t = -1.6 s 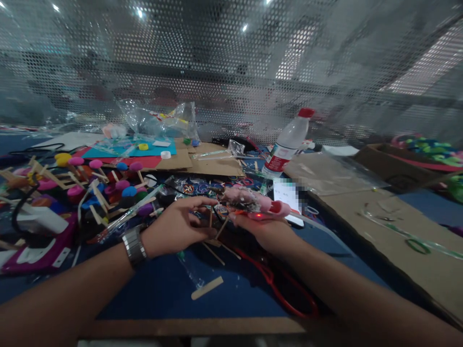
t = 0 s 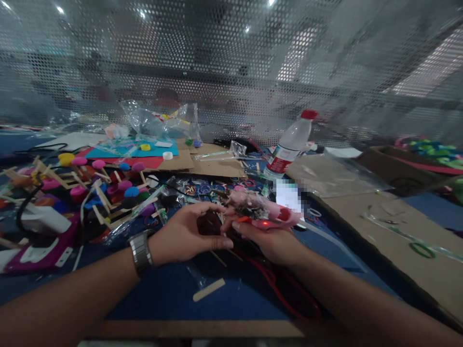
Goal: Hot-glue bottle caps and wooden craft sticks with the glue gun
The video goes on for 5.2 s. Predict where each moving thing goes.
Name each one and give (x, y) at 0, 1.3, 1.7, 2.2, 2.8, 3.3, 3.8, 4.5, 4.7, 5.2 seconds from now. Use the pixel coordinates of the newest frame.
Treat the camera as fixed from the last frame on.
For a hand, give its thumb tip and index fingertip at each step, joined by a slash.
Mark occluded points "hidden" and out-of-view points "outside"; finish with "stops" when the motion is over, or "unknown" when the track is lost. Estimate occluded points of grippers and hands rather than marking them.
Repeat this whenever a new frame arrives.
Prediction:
pink hot glue gun: (262, 210) (270, 192) (271, 197) (267, 212) (267, 213) (267, 218) stops
left hand: (236, 247)/(226, 229) (219, 210)/(209, 180) (216, 206)/(207, 172) (218, 220)/(211, 171) (220, 224)/(213, 173) (222, 229)/(214, 175) stops
right hand: (230, 223)/(220, 231) (250, 197)/(248, 195) (247, 202)/(244, 213) (259, 229)/(233, 211) (263, 226)/(231, 215) (263, 232)/(231, 220) (266, 235)/(240, 221) (267, 237)/(236, 223) stops

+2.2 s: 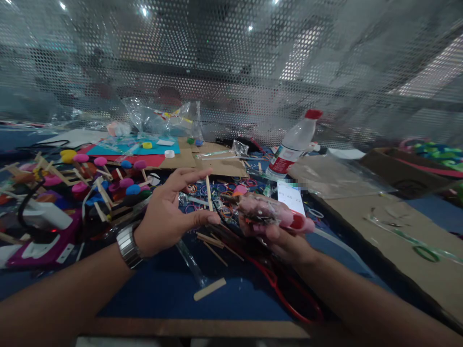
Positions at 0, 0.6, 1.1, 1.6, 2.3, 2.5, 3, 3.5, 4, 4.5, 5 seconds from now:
narrow wooden craft stick: (209, 194) (210, 197) (211, 199) (211, 198) (211, 198) (211, 198) (211, 199) (211, 199) (213, 201) (213, 203) (215, 205)
left hand: (220, 219)/(214, 170) (223, 223)/(216, 171) (225, 228)/(217, 173) (224, 229)/(217, 172) (223, 229)/(217, 173) (223, 230)/(217, 173) (224, 231)/(217, 174) (224, 233)/(217, 173) (225, 234)/(218, 174) (225, 239)/(219, 177) (224, 240)/(221, 176)
right hand: (262, 229)/(236, 210) (267, 226)/(233, 215) (267, 232)/(234, 219) (269, 235)/(244, 221) (270, 237)/(239, 222) (270, 237)/(242, 222) (270, 237)/(239, 223) (269, 235)/(238, 222) (269, 234)/(236, 220) stops

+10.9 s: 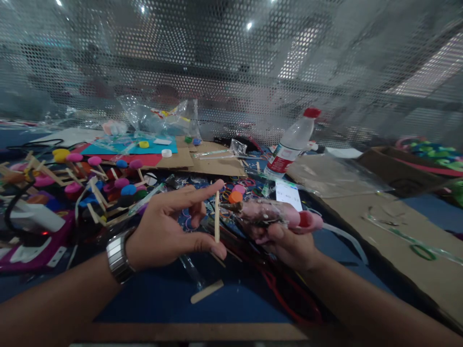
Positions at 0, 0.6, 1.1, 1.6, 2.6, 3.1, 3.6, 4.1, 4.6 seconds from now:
pink hot glue gun: (275, 215) (275, 217) (274, 218) (274, 222) (273, 226) (270, 226) (269, 225) (262, 215) (229, 231)
narrow wooden craft stick: (217, 217) (216, 215) (215, 213) (214, 211) (212, 209) (210, 206) (210, 206) (170, 160) (161, 153)
left hand: (228, 255)/(226, 182) (227, 253)/(224, 181) (226, 250)/(224, 178) (227, 247)/(224, 177) (226, 246)/(221, 177) (223, 240)/(216, 175) (223, 240)/(216, 174) (185, 170)/(176, 147) (150, 132)/(149, 131)

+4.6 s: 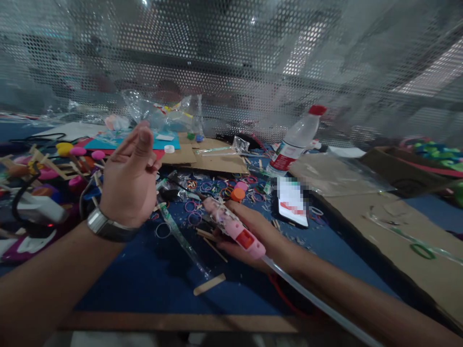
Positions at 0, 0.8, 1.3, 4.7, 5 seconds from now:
pink hot glue gun: (231, 227) (237, 218) (273, 185) hidden (267, 207)
narrow wooden craft stick: (166, 146) (149, 132) (218, 197) (225, 209) (225, 208)
left hand: (156, 124)/(154, 125) (166, 132)/(157, 119) (230, 223)/(227, 178) (240, 233)/(229, 187) (239, 233)/(230, 188)
right hand: (218, 243)/(217, 225) (224, 234)/(220, 221) (236, 198)/(243, 190) unknown

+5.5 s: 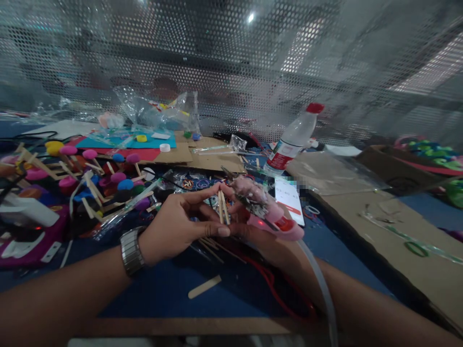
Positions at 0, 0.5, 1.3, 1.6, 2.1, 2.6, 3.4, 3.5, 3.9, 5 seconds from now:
pink hot glue gun: (265, 206) (263, 207) (264, 206) (267, 205) (272, 204) (272, 204) (277, 206) (276, 205) (273, 205) (270, 205)
right hand: (218, 228)/(228, 213) (219, 227)/(226, 214) (220, 228)/(227, 214) (221, 227)/(228, 213) (223, 223)/(233, 212) (223, 226)/(232, 208) (225, 229)/(236, 211) (224, 228)/(237, 215) (223, 230)/(234, 212) (223, 228)/(237, 216)

